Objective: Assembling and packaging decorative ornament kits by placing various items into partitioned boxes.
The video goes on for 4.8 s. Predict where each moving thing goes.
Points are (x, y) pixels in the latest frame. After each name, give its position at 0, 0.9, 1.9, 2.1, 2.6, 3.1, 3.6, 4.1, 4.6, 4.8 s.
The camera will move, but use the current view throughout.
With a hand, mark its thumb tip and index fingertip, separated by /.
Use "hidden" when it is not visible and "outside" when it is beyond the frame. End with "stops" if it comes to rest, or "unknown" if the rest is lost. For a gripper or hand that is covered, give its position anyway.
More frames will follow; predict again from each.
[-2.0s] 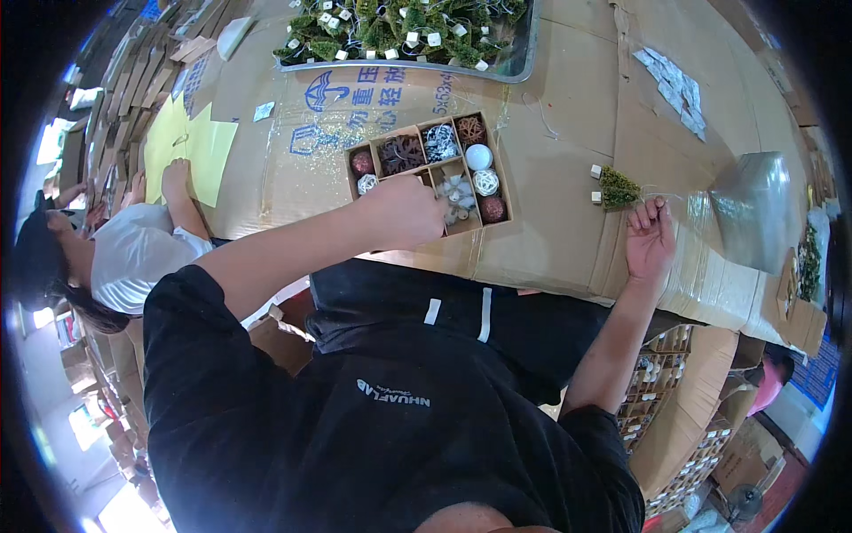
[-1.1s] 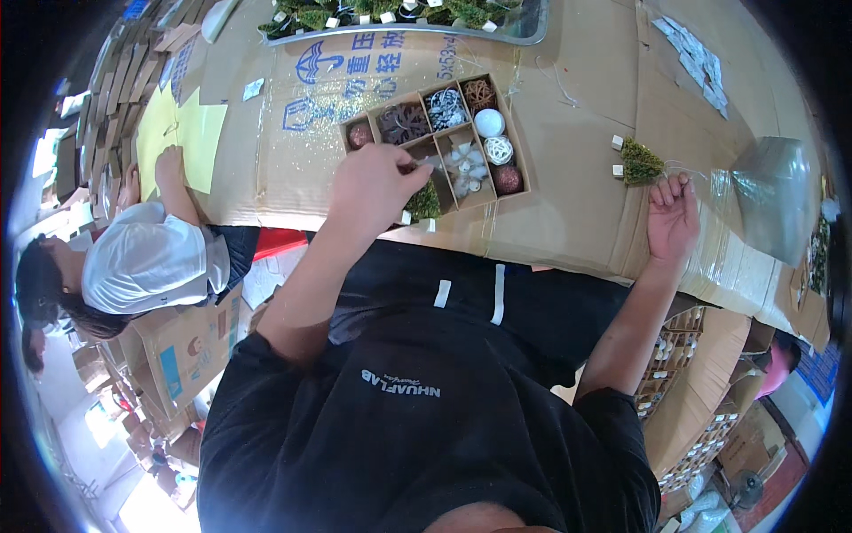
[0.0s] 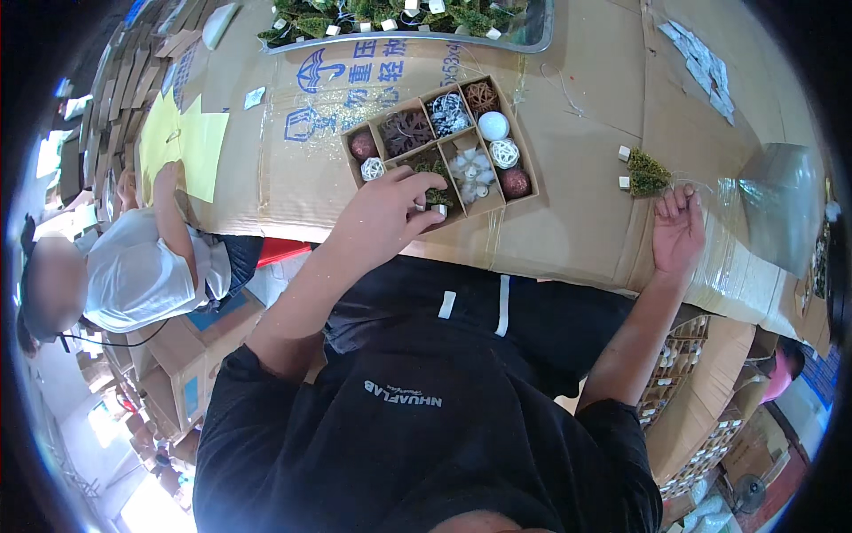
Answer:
partitioned cardboard ornament box: (441, 156) (445, 157) (438, 159) (438, 159) (438, 159) (438, 159) (438, 159) (438, 159) (424, 178) (422, 187)
pair of miniature green trees: (431, 187) (444, 203) (414, 190) (414, 190) hidden hidden hidden hidden hidden hidden
pair of miniature green trees: (644, 173) (644, 173) (486, 218) (461, 211) (441, 195) (421, 179) stops
left hand: (441, 220)/(441, 189) (446, 219)/(444, 185) (520, 224)/(516, 218) (496, 219)/(489, 190) (453, 215)/(497, 163) (436, 261)/(453, 186) (430, 243)/(453, 175) (344, 185)/(318, 140) (353, 188)/(330, 153) (351, 193)/(329, 159)
right hand: (696, 196)/(689, 192) (702, 199)/(694, 200) (501, 296)/(504, 274) (493, 294)/(498, 267) (454, 214)/(449, 241) (444, 214)/(452, 231) (507, 220)/(507, 218) (792, 217)/(795, 215) (820, 242)/(818, 243) unknown

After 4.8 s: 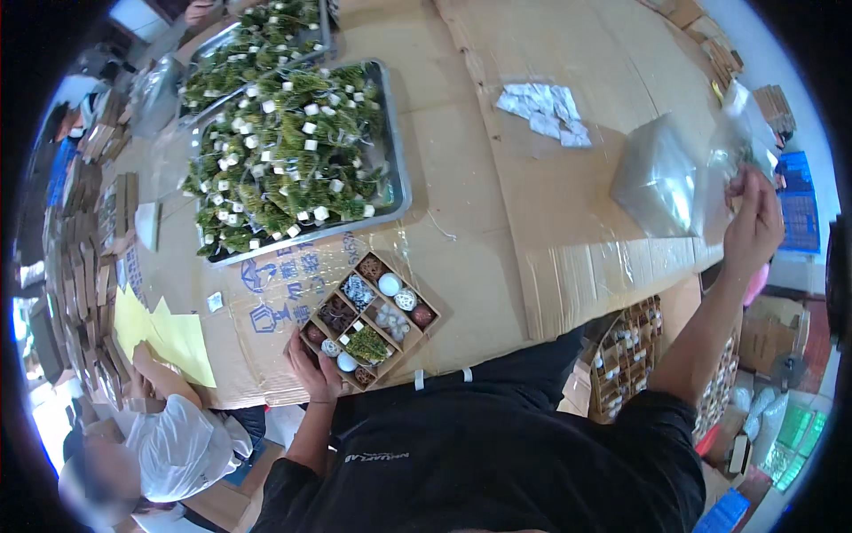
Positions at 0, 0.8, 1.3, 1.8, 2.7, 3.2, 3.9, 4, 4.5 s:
partitioned cardboard ornament box: (369, 320) (382, 292) stops
clear plastic lid: (732, 163) (562, 274) (555, 260) (582, 277) (577, 295) (581, 296) (402, 310) (390, 302) (379, 300)
small white sachet: hidden hidden (511, 95) (393, 308) hidden hidden hidden hidden hidden
left hand: (322, 351)/(295, 330) (440, 212)/(436, 194) (501, 89)/(493, 86) (390, 305)/(379, 303) (380, 337)/(376, 301) (377, 335)/(366, 303) (310, 347)/(325, 312) (293, 337)/(304, 308) (313, 328)/(307, 321)
right hand: (749, 178)/(740, 164) (614, 251)/(594, 236) (591, 238)/(585, 243) (613, 234)/(596, 231) (621, 243)/(608, 243) (620, 239)/(607, 239) (468, 299)/(462, 288) (442, 299)/(442, 287) (416, 311)/(439, 277)

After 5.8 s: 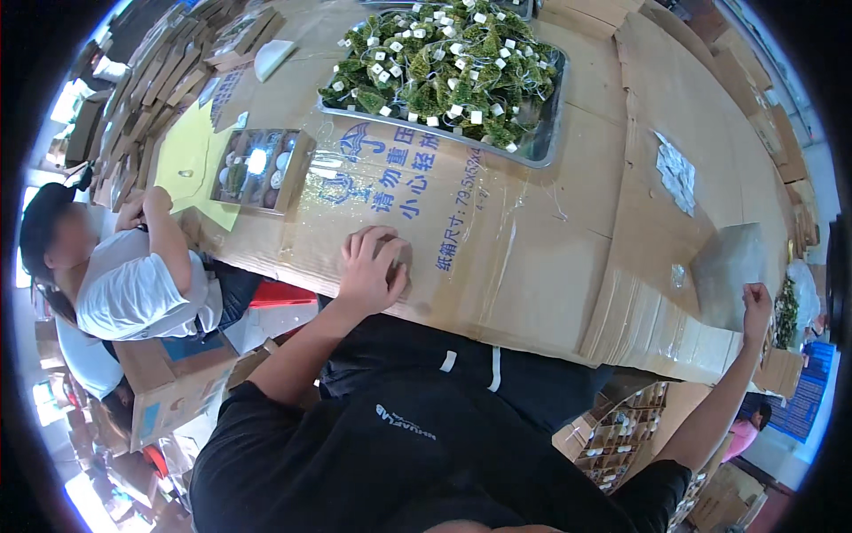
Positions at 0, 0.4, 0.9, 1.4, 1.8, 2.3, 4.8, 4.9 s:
clear plastic lid: (732, 273) (785, 273) (669, 263) stops
stack of partitioned ornament boxes: hidden hidden hidden (654, 390) (654, 390) (624, 376) (641, 395) (649, 435)
left hand: (401, 268)/(404, 244) (397, 274)/(401, 247) (391, 259)/(392, 238) (602, 355)/(618, 357) (648, 359)/(649, 358) (653, 349)/(653, 351) (656, 353)/(668, 348) (662, 408)/(688, 401)
right hand: (747, 285)/(746, 290) (773, 314)/(776, 302) (629, 331)/(654, 322) (589, 399)/(583, 395) (592, 361)/(588, 358) (580, 347)/(577, 350) (585, 379)/(589, 375) (590, 414)/(594, 411)

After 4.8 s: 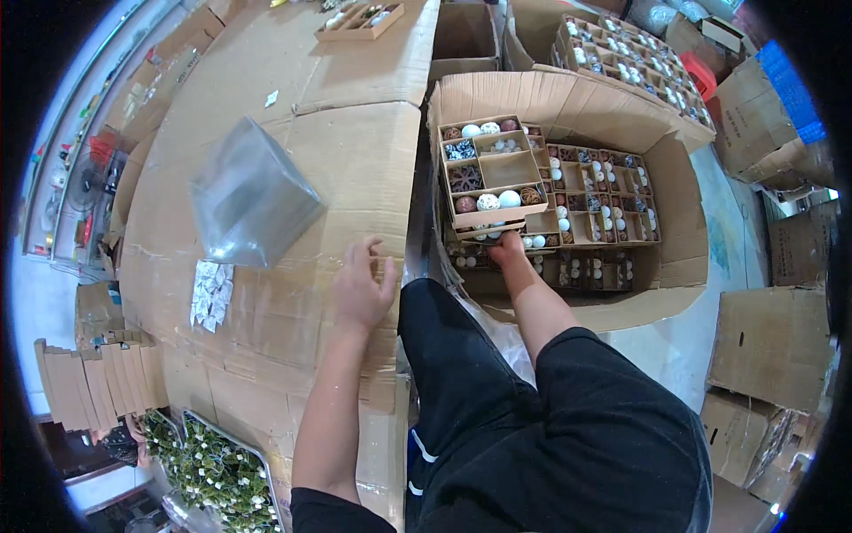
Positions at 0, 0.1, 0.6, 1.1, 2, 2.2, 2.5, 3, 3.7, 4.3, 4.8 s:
stack of partitioned ornament boxes: (493, 171) (542, 145) (533, 173) (410, 296) outside (302, 488) (307, 478) (328, 467) (330, 503) (320, 515) (320, 515)
left hand: (392, 262)/(382, 244) (457, 249)/(437, 205) (510, 295)/(535, 214) (433, 472)/(427, 453) outside outside outside/(317, 525) (319, 513)/(330, 484) (284, 450)/(291, 437) (229, 487)/(231, 487) (210, 490)/(212, 483)
right hand: (496, 226)/(492, 220) (535, 215)/(532, 208) (555, 196)/(538, 192) (535, 258)/(506, 267) (329, 414)/(329, 420) (328, 412)/(324, 406) (333, 412)/(327, 404) (387, 423)/(375, 416) (416, 488)/(392, 487) (397, 424)/(390, 418) (397, 426)/(399, 416)

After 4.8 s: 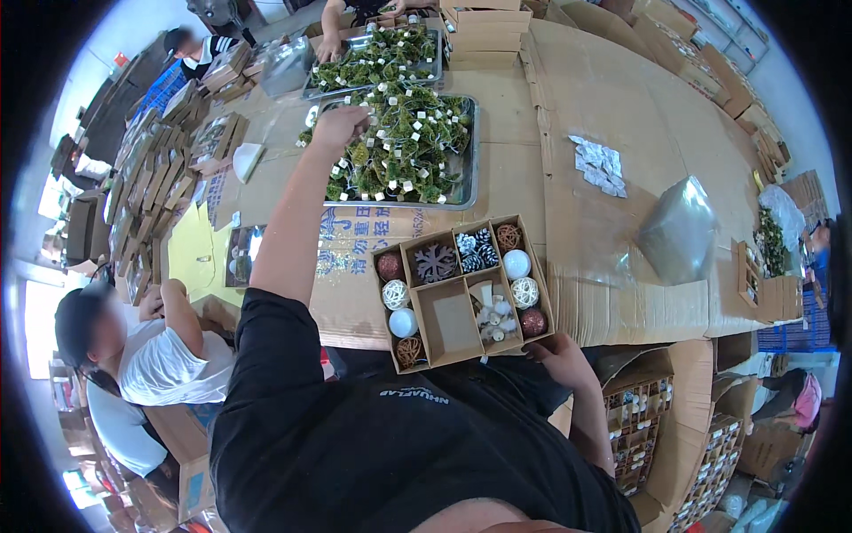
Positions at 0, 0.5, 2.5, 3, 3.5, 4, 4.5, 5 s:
pair of miniature green trees: hidden hidden (447, 93) (457, 114) (438, 113) (449, 113) (471, 118) (455, 143)
left hand: (369, 110)/(373, 112) (401, 120)/(393, 103) (434, 137)/(441, 156) (438, 117)/(447, 125) (397, 95)/(403, 97) (412, 103)/(418, 114) (412, 111)/(392, 109) (475, 149)/(480, 152)
right hand: (529, 348)/(530, 345) (540, 346)/(537, 337) (481, 37)/(480, 43) (472, 58)/(472, 65) (483, 73)/(484, 81) (494, 68)/(489, 76) (490, 82)/(488, 93) (475, 79)/(482, 82)

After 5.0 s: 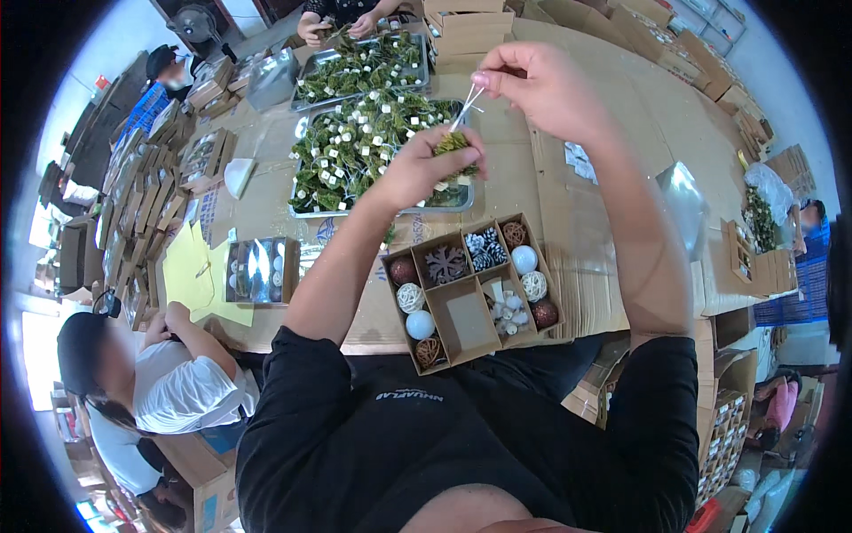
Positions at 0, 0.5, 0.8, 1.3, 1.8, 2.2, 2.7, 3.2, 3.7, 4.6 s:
pair of miniature green trees: (454, 147) (439, 156) (451, 221) (467, 320) (480, 339) (476, 330) (463, 321) stops
single miniature green tree: (389, 236) (389, 236) (389, 236) (389, 236) (389, 236) (389, 236) (386, 235) (399, 235) (359, 158) (488, 184)
left hand: (476, 152)/(480, 155) (464, 162)/(454, 122) (477, 181)/(469, 114) (443, 339)/(445, 292) (471, 361)/(464, 331) (460, 362)/(469, 331) (392, 224)/(379, 227) (399, 230)/(397, 223) (353, 118)/(360, 132) (434, 195)/(435, 201)
right hand: (474, 84)/(481, 87) (485, 183)/(488, 167) (492, 177)/(486, 168) (472, 288)/(464, 284) (476, 309)/(472, 299) (613, 280)/(609, 276) (577, 290)/(575, 292) (578, 292)/(576, 293) (578, 289)/(575, 291) (507, 161)/(489, 179)

